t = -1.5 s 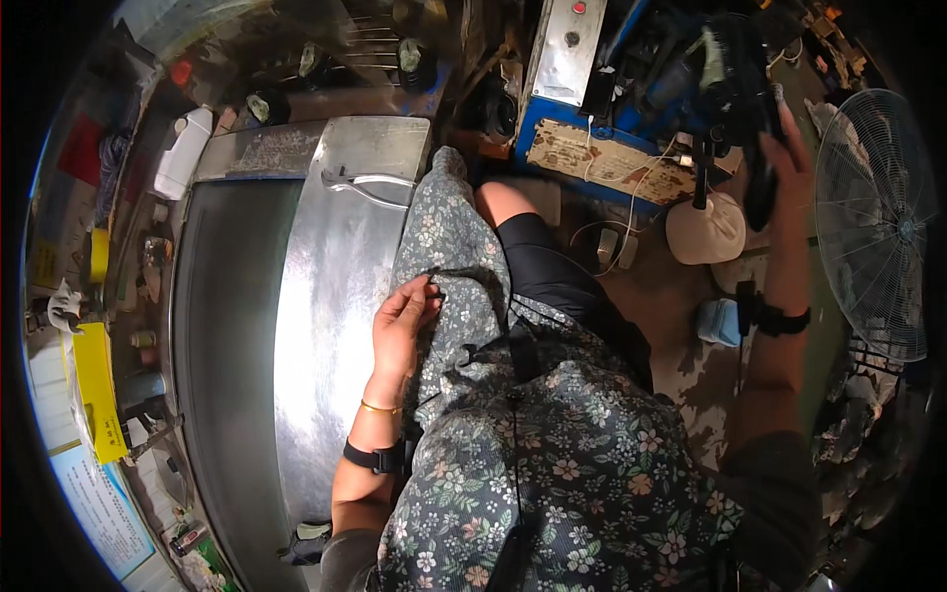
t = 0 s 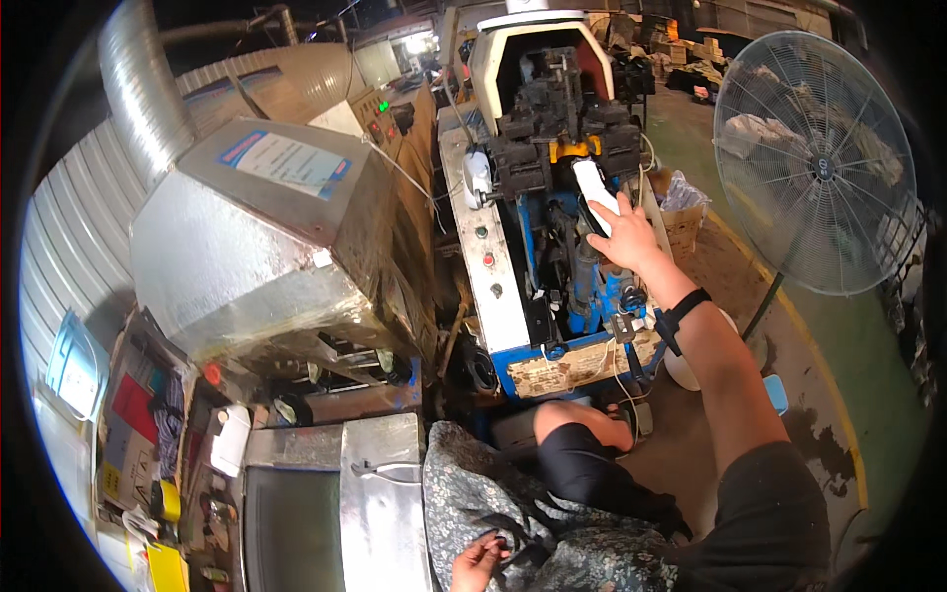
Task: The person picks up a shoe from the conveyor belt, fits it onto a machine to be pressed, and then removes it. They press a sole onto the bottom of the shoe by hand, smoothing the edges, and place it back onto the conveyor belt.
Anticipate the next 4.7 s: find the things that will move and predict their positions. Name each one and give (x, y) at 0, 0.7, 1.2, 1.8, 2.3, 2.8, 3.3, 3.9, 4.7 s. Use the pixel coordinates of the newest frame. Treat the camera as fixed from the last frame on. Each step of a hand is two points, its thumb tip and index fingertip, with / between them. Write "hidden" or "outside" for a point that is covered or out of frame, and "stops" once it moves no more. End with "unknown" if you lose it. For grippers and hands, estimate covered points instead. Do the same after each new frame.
black shoe with white insole: (595, 195) (584, 165) (583, 154) hidden hidden hidden (560, 230) stops
black shoe with white insole: outside outside outside outside outside (385, 557) (475, 533) (475, 535) (467, 535)
left hand: (496, 547)/(502, 538) (494, 545)/(503, 539) (492, 541)/(501, 536) outside outside outside/(456, 580) (439, 476)/(463, 474) (442, 506)/(435, 494) (416, 515)/(435, 514)
right hand: (594, 241)/(592, 202) (578, 205)/(576, 173) (583, 191)/(581, 158) (526, 460)/(522, 455) (509, 493)/(505, 489) (383, 481)/(369, 461) (455, 499)/(444, 489) (485, 489)/(490, 511) (459, 513)/(463, 490)

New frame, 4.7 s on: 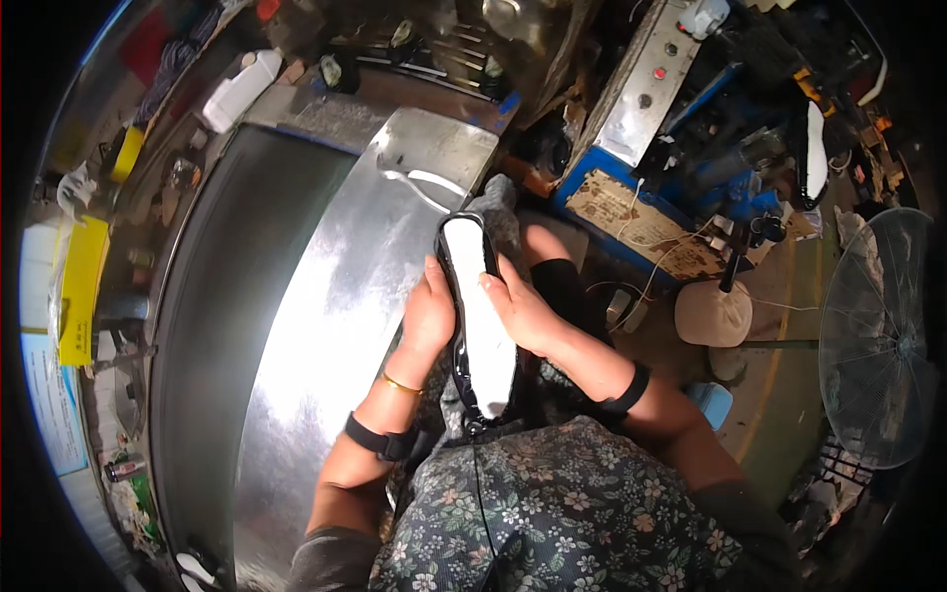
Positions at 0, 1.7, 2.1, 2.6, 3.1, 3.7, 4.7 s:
black shoe with white insole: (812, 152) (773, 156) (448, 334) (524, 321) (469, 119) (439, 84) (439, 84)
black shoe with white insole: (478, 315) (320, 319) (320, 319) (320, 319) (327, 290) (391, 222) (805, 134)
left hand: (429, 254)/(443, 265) (426, 306)/(419, 274) (424, 277)/(453, 278) (518, 315)/(507, 285) (357, 329)/(305, 298) (384, 263)/(393, 239) (462, 344)/(462, 320)
right hand: (482, 281)/(494, 256) (711, 232)/(765, 193) (501, 251)/(466, 210) (558, 269)/(522, 235) (517, 119)/(523, 103) (433, 288)/(432, 218) (778, 164)/(800, 142)

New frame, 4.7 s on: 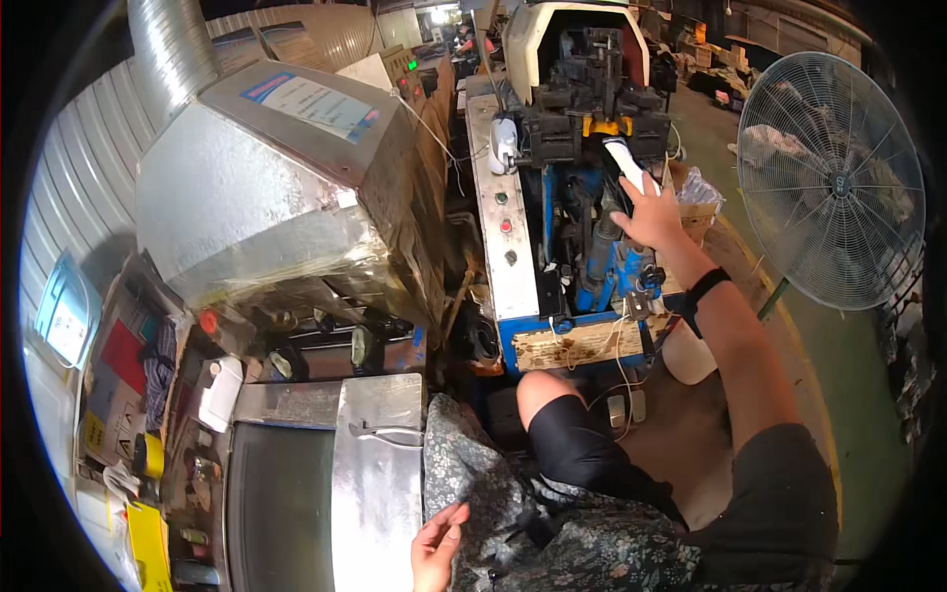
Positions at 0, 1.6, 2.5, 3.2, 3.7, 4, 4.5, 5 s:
black shoe with white insole: (623, 167) hidden (582, 203) stops
black shoe with white insole: hidden outside (461, 525) (448, 509) (469, 516) (469, 501) (453, 518) (460, 514)
left hand: (456, 528)/(454, 512) outside (438, 454)/(471, 453) (459, 478)/(412, 453) (450, 481)/(433, 465) (449, 469)/(430, 455) (419, 488)/(419, 507) (409, 496)/(435, 492)
right hand: (620, 219)/(623, 180) (521, 396)/(512, 387) (483, 510)/(459, 481) (466, 485)/(451, 458) (477, 473)/(482, 487) (467, 484)/(480, 477) (451, 504)/(459, 470) (461, 482)/(463, 466)

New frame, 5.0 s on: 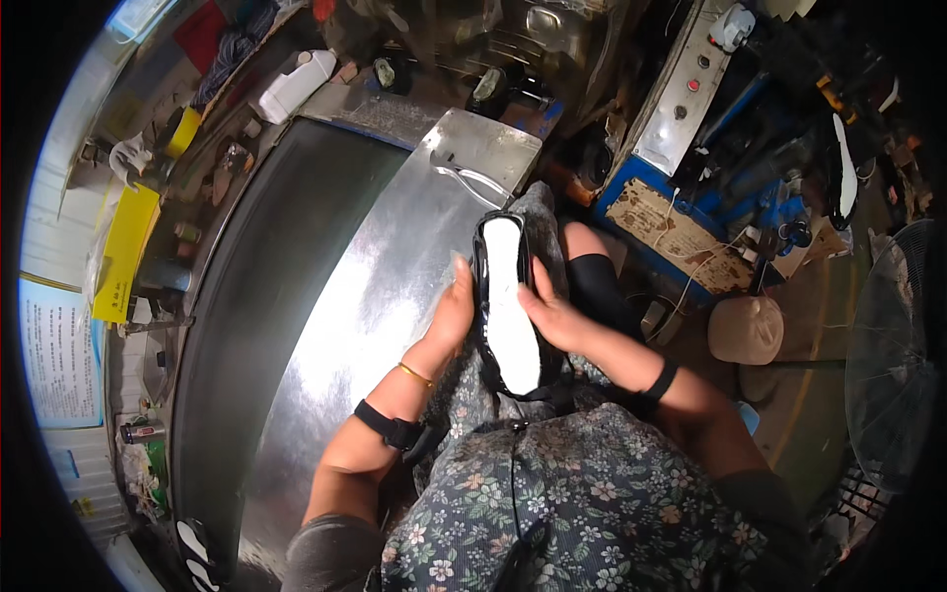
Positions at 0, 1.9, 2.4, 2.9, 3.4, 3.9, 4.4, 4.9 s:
black shoe with white insole: (840, 167) (852, 149) (853, 159) (527, 254) (529, 266) (437, 70) stops
black shoe with white insole: (511, 305) (376, 287) (376, 287) (376, 287) (365, 259) (377, 283) (680, 122) (842, 159)
left hand: (460, 253)/(481, 268) (445, 375)/(441, 340) (510, 296)/(520, 292) (462, 172)/(511, 173) (385, 283)/(366, 265) (376, 276)/(354, 270) (498, 280)/(486, 232) (426, 305)/(420, 287)
right hand: (524, 272)/(526, 258) (832, 152)/(843, 145) (829, 191)/(858, 179) (585, 305)/(604, 219) (608, 239)/(569, 232) (403, 190)/(402, 175) (700, 190)/(712, 134) (831, 160)/(840, 138)

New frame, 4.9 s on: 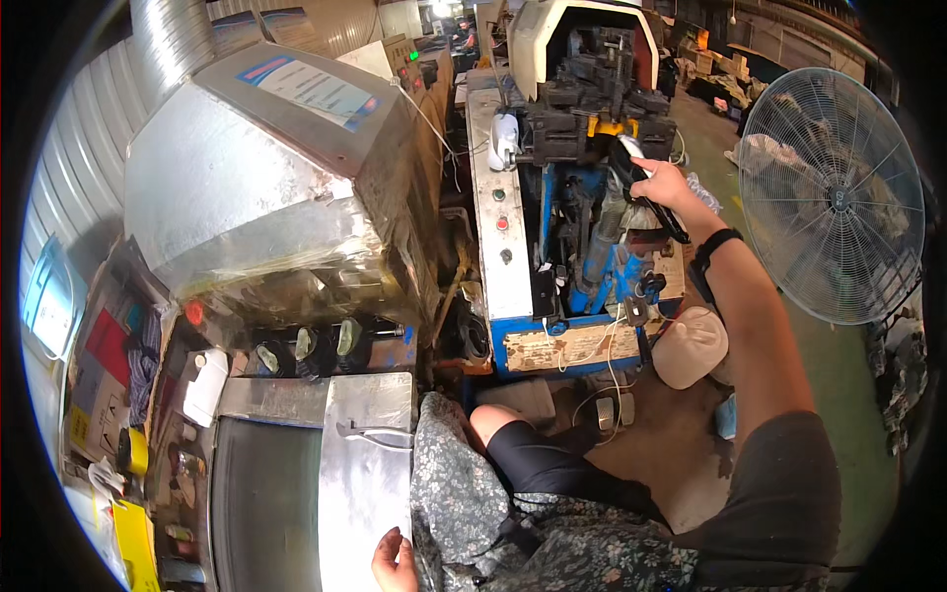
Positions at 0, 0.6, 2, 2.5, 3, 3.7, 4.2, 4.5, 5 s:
black shoe with white insole: (639, 181) (631, 188) hidden hidden hidden (611, 134) (630, 163) (636, 193) (473, 512)
black shoe on green last: (274, 358) (274, 358) (245, 353) (271, 351) stops
left hand: (404, 543)/(392, 531) outside/(592, 555) (279, 363)/(258, 365) (316, 358)/(286, 346) (357, 447)/(348, 434) (479, 522)/(434, 496) (473, 512)/(433, 490) (453, 498)/(434, 482) (416, 466)/(443, 459)

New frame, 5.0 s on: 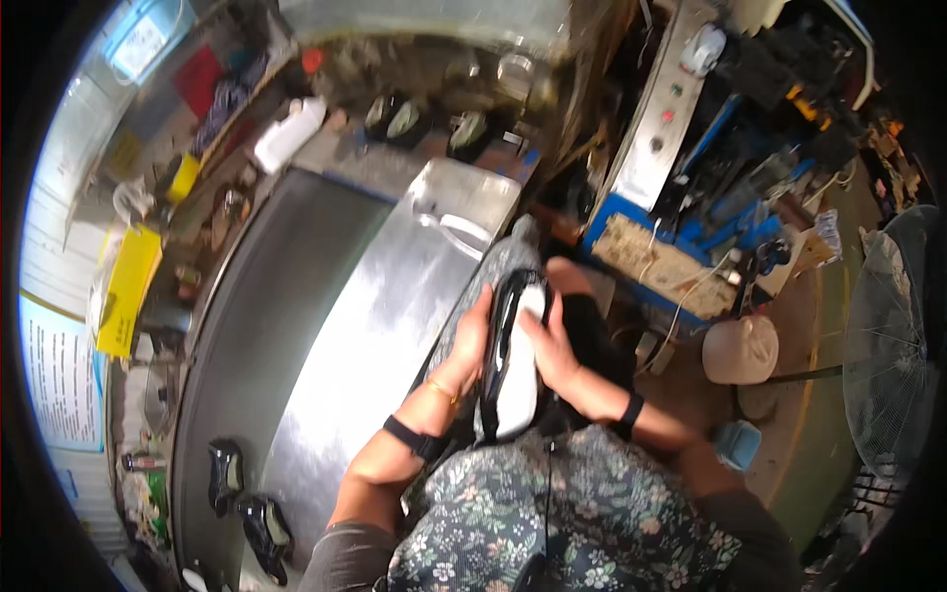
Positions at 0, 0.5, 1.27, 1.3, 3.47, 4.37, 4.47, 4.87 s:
black shoe with white insole: (512, 355) (471, 352) (533, 260) (536, 239) (403, 146) stops
black shoe with white insole: (266, 537) (266, 537) (266, 537) (266, 537) (527, 365) (555, 405) (534, 352) (500, 350)
left hand: (484, 278)/(511, 288) (462, 325)/(448, 332) (452, 305)/(435, 258) (442, 299)/(422, 259) (422, 377)/(472, 362) (558, 384)/(565, 355) (536, 346)/(527, 300) (498, 296)/(487, 272)
right hand: (522, 310)/(534, 274) (465, 300)/(492, 282) (603, 234)/(567, 223) (596, 218)/(569, 206) (570, 353)/(605, 270) (588, 449)/(557, 392) (557, 384)/(548, 328) (545, 297)/(524, 309)

